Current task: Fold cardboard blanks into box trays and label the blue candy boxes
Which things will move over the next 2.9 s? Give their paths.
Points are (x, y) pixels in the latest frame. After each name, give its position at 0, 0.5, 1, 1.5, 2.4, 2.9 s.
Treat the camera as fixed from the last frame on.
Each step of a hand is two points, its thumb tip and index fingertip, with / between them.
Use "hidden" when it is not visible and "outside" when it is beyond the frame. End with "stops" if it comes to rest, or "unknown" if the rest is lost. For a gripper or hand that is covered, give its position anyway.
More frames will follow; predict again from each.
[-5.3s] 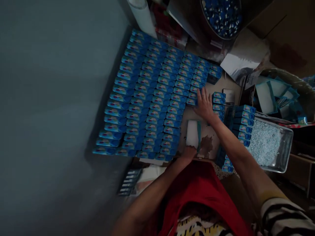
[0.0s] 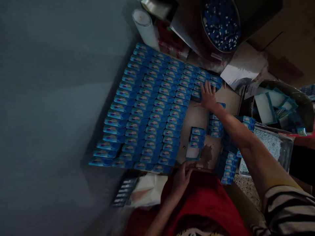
blue and white cardboard tray: (194, 148) (194, 148) (194, 148) (195, 161) (197, 156) (197, 155)
bunch of blue candy boxes: (198, 90) (199, 90) (203, 101) (195, 159) (197, 155) (197, 151)
left hand: (190, 169)/(189, 162) (187, 180)/(188, 173) (186, 181)/(185, 176) (188, 174)/(191, 166) (195, 164)/(192, 154) (194, 155)/(191, 149)
right hand: (195, 102)/(201, 82) (194, 98)/(200, 79) (201, 108)/(210, 84) (197, 166)/(193, 155) (196, 162)/(191, 151) (193, 162)/(192, 147)

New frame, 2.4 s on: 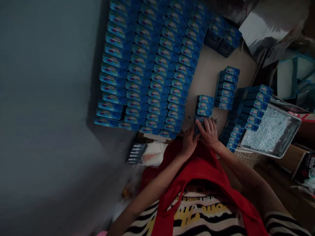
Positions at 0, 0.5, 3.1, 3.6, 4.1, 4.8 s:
bunch of blue candy boxes: (202, 125) (203, 121) (240, 102) stops
blue and white cardboard tray: hidden hidden (305, 42) (200, 117) (199, 118) (197, 119)
blue and white cardboard tray: hidden hidden hidden (294, 66) (280, 92) (203, 92)
left hand: (199, 133)/(197, 124) (199, 125)/(196, 120) (215, 96)/(206, 91) (195, 114)/(191, 116) unknown
right hand: (200, 132)/(196, 121) (197, 132)/(198, 117) (289, 77)/(283, 75) (299, 64)/(304, 59) (291, 109)/(294, 102) (201, 82)/(204, 76)

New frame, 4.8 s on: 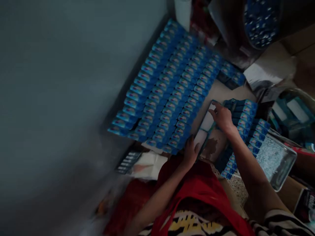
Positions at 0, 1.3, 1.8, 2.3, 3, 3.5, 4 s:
blue and white cardboard tray: (200, 140) (196, 152) stops
blue and white cardboard tray: (209, 117) (208, 123) (210, 117) (205, 115) (203, 119) (204, 119) (205, 121)
bunch of blue candy boxes: (172, 146) (177, 147) (214, 120) (209, 113) (206, 109) (208, 106) (211, 109)
left hand: (197, 145)/(195, 138) (162, 172)/(164, 166) (208, 134)/(209, 132) (203, 133)/(206, 131) (200, 133)/(205, 131) (203, 133)/(207, 129) (174, 168)/(179, 166)
right hand: (209, 111)/(212, 105) (174, 156)/(179, 138) (209, 126)/(227, 115) (207, 119)/(216, 107) (201, 116)/(208, 100) (205, 111)/(214, 96) (179, 136)/(182, 122)

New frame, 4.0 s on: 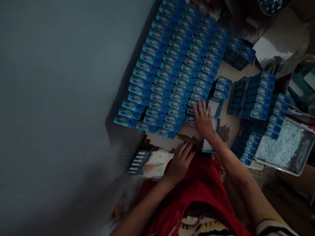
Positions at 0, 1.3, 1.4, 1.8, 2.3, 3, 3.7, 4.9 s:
blue and white cardboard tray: (210, 136) (196, 133) (195, 134) (194, 132) (195, 133) (194, 133) (193, 140) (217, 136)
bunch of blue candy boxes: (193, 112) (215, 109) (215, 110) (213, 110) (214, 111) (212, 109) hidden (220, 111)
bunch of blue candy boxes: (199, 92) (199, 92) (199, 92) (199, 92) (199, 92) (199, 92) (198, 91) (231, 127)
left hand: (189, 157)/(194, 154) (188, 136)/(187, 128) (188, 136)/(187, 129) (187, 136)/(186, 128) (188, 136)/(186, 129) (188, 136)/(186, 128) (184, 151)/(184, 144) (209, 139)/(211, 130)
right hand: (190, 122)/(192, 106) (217, 120)/(213, 101) (216, 120)/(214, 100) (211, 118)/(212, 100) (214, 119)/(217, 102) (206, 117)/(213, 96) (194, 98)/(194, 80) (227, 135)/(239, 121)

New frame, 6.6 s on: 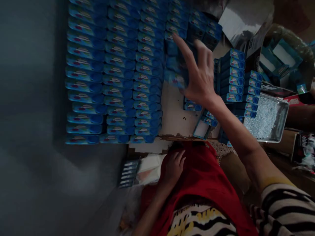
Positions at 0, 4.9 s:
blue and white cardboard tray: (203, 128) (198, 113)
bunch of blue candy boxes: (210, 118) (197, 94)
bunch of blue candy boxes: (176, 68) (199, 114)
left hand: (184, 157)/(185, 151) (195, 88)/(193, 76)
right hand: (169, 78)/(177, 44) (204, 118)/(204, 115)

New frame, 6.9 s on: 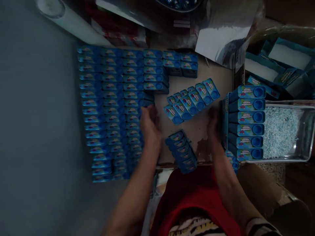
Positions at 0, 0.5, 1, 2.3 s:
bunch of blue candy boxes: (205, 92) (203, 99) (198, 78) (206, 75)
bunch of blue candy boxes: (178, 110) (172, 98) (196, 106) (201, 99)
left hand: (148, 106)/(157, 103) (174, 102)/(169, 99) (188, 80)/(191, 74) unknown

